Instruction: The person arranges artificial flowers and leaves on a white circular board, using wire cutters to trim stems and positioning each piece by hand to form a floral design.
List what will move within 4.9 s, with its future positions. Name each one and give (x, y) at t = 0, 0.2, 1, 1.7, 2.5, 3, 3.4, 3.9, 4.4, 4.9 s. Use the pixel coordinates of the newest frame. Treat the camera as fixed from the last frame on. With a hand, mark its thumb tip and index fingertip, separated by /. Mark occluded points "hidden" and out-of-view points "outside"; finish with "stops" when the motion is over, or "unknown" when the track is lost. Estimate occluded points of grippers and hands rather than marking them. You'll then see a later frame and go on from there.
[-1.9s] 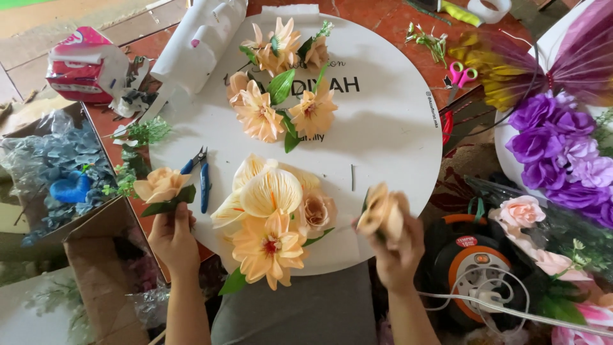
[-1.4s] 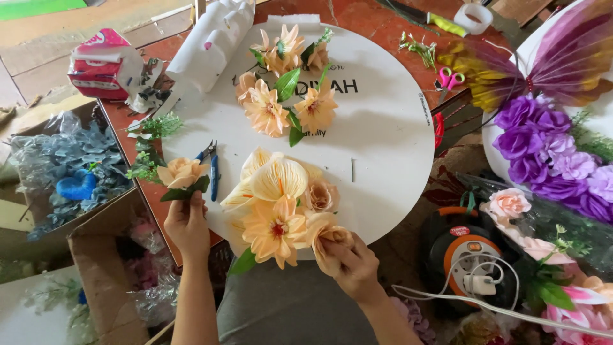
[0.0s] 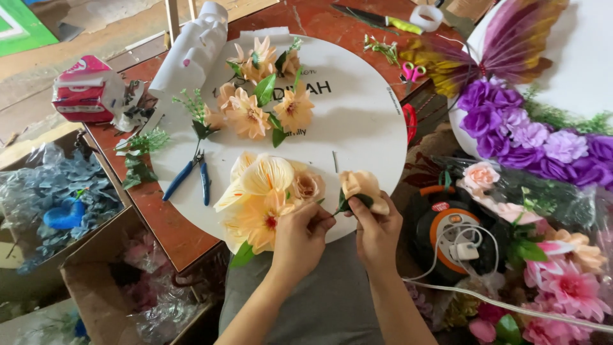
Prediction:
peach rose head: (363, 189) (357, 193) (362, 163) (367, 153) (315, 149) stops
dark green rose leaf cluster: (352, 202) (344, 208) (339, 169) (210, 150) (218, 134) (136, 167) (147, 161) (149, 160) stops
short green wire stem: (334, 214) (335, 223) hidden hidden hidden hidden hidden hidden (268, 137) (357, 139)
left hand: (335, 219)/(330, 221) (334, 232)/(332, 236) (305, 195)/(309, 186) (204, 160)/(201, 158) (239, 141)/(223, 138) (122, 173)/(113, 171) (148, 171)/(134, 162) (147, 164)/(114, 154) (272, 145)/(273, 146) (169, 177)/(162, 181)
right hand: (353, 199)/(359, 190) (350, 202)/(355, 199) (348, 181)/(361, 160) (357, 165)/(367, 154) (313, 151)/(321, 142) (313, 152)/(322, 144) (313, 153)/(325, 144) (314, 149)/(316, 137) (275, 156)/(271, 135) (357, 152)/(357, 143)

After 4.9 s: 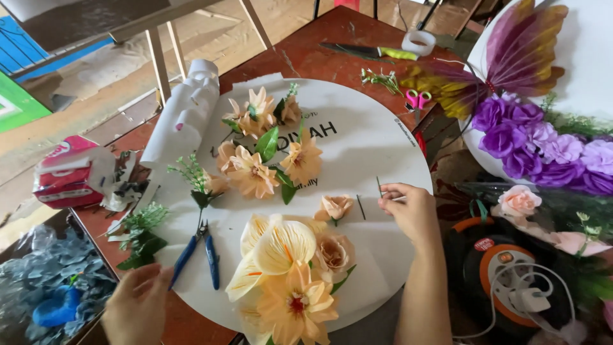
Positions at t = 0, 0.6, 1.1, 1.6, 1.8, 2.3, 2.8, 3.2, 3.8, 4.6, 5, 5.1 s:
blue-handled wire cutters: (199, 252) (205, 244) (239, 244) (341, 228) (337, 226) (337, 228) (334, 229) stops
short green wire stem: (379, 188) (367, 201) (364, 182) (358, 188) (359, 190) (360, 190) (359, 190) (355, 191) (352, 191) (349, 192) stops
left hand: (170, 267)/(162, 270) (220, 260)/(207, 267) (225, 278)/(241, 246) (356, 260)/(332, 210) (349, 257)/(325, 208) (345, 256)/(329, 207) (347, 259)/(324, 206) (340, 255)/(328, 207) (331, 258)/(326, 208) (339, 245)/(330, 207) (338, 244)/(328, 207) (334, 246)/(326, 208)
right hand: (382, 203)/(379, 192) (369, 206)/(367, 209) (365, 197)/(360, 190) (362, 202)/(354, 195) (363, 204)/(355, 197) (365, 205)/(358, 200) (369, 203)/(358, 199) (364, 204)/(353, 200) (356, 210)/(349, 199) stops

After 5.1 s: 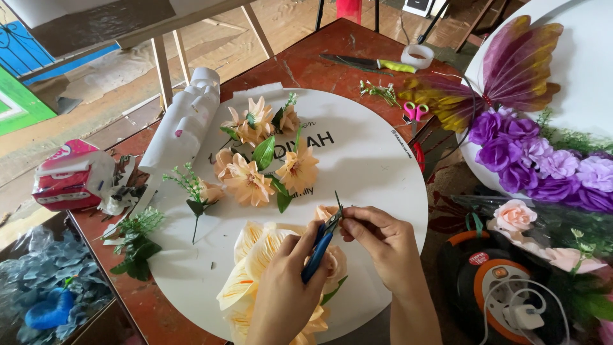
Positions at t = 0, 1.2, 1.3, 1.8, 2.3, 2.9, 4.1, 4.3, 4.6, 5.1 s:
blue-handled wire cutters: (321, 241) (325, 241) (327, 240) (357, 252) (359, 251) (335, 242) (200, 235) (220, 241) (243, 241) (241, 243)
short green wire stem: (339, 205) (341, 206) (344, 205) (372, 209) (371, 219) (346, 209) (382, 199) (387, 198) (347, 211) hidden
left hand: (324, 260)/(318, 221) (339, 243)/(332, 213) (342, 245)/(335, 211) (370, 252)/(361, 220) (372, 249)/(361, 222) (351, 237)/(335, 209) (183, 243)/(169, 243) (209, 250)/(186, 239) (229, 256)/(206, 239) (233, 251)/(204, 241)
right hand: (348, 223)/(339, 213) (348, 221)/(346, 195) (350, 222)/(343, 191) (373, 210)/(365, 212) (374, 210)/(368, 214) (353, 203)/(347, 204) (356, 198)/(349, 202) (387, 202)/(383, 205) (351, 218)/(345, 217) (343, 246)/(344, 243)

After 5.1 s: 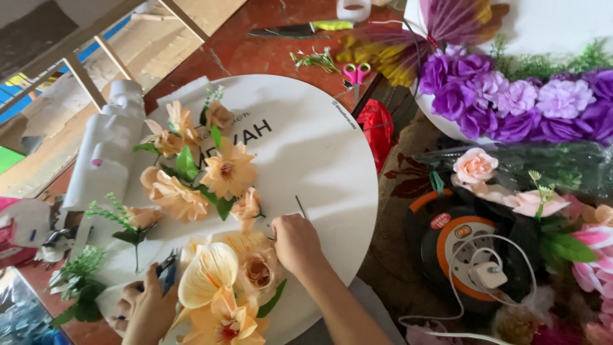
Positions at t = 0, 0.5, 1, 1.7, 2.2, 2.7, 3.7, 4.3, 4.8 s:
peach rose head: (246, 208) (246, 208) (246, 208) (246, 208) (246, 208) (246, 208) (254, 212) (267, 205) (268, 207)
blue-handled wire cutters: (167, 271) (162, 272) (149, 279) (113, 299) stops
short green wire stem: hidden hidden hidden (255, 216) (246, 237) (235, 262) (209, 259) (224, 252) (241, 248)
left hand: (180, 272)/(152, 267) (182, 276)/(158, 261) (181, 278)/(161, 259) (148, 281)/(130, 259) (211, 304)/(208, 289) (204, 266)/(212, 266) (211, 270)/(207, 276) (218, 268)/(225, 252) (224, 270)/(230, 256)
right hand: (291, 243)/(287, 242) (281, 237)/(283, 238) (267, 225)/(278, 225) (260, 226)/(268, 221) (243, 289)/(254, 282) (266, 242)/(259, 231) (272, 224)/(255, 199) (268, 227)/(272, 197) (268, 228)/(273, 201)

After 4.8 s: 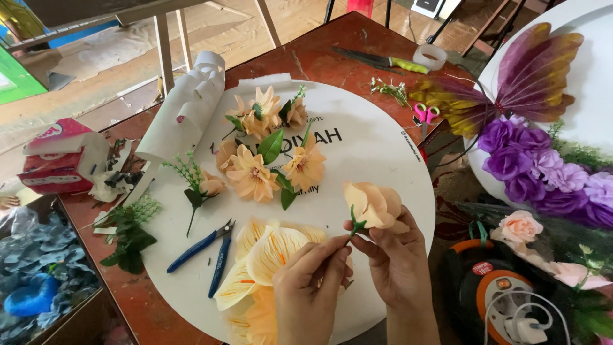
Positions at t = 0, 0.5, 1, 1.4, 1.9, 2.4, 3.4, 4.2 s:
peach rose head: (374, 207) (366, 210) (363, 212) (363, 212) (361, 211) (358, 211) stops
short green wire stem: (350, 238) (343, 239) (339, 239) (339, 240) (338, 239) stops
left hand: (344, 252)/(351, 241) (338, 254)/(345, 241) (335, 250)/(342, 241) (336, 252)/(342, 240) (335, 251)/(340, 232) (331, 251)/(337, 235) stops
right hand: (374, 226)/(377, 203) (365, 232)/(378, 216) (360, 233)/(371, 219) (360, 233)/(371, 221) (357, 233)/(365, 220) (352, 234)/(361, 221) (351, 234)/(359, 220) (342, 240)/(357, 220)

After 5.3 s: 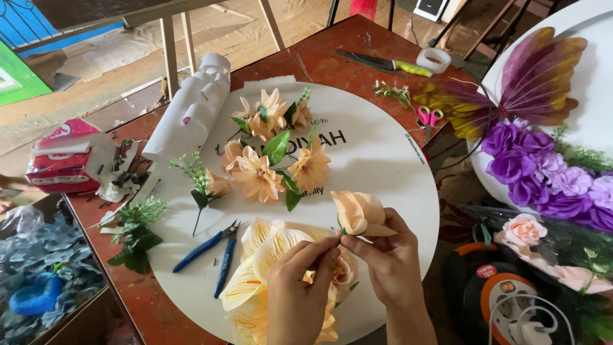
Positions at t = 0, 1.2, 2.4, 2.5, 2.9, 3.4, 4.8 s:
peach rose head: (360, 213) (367, 223) (357, 239) (358, 237) (362, 203) (365, 222) outside
short green wire stem: (340, 238) (347, 244) hidden hidden (336, 210) (347, 228) hidden
left hand: (336, 251)/(342, 243) (341, 253)/(348, 242) (323, 261)/(337, 256) (324, 261)/(336, 254) (282, 250)/(296, 239) (216, 247)/(224, 241) (173, 254)/(180, 245)
right hand: (345, 241)/(361, 219) (364, 243)/(370, 213) (354, 253)/(355, 250) (355, 251)/(354, 236) (362, 237)/(358, 211) (376, 215)/(368, 215) outside/(340, 333)

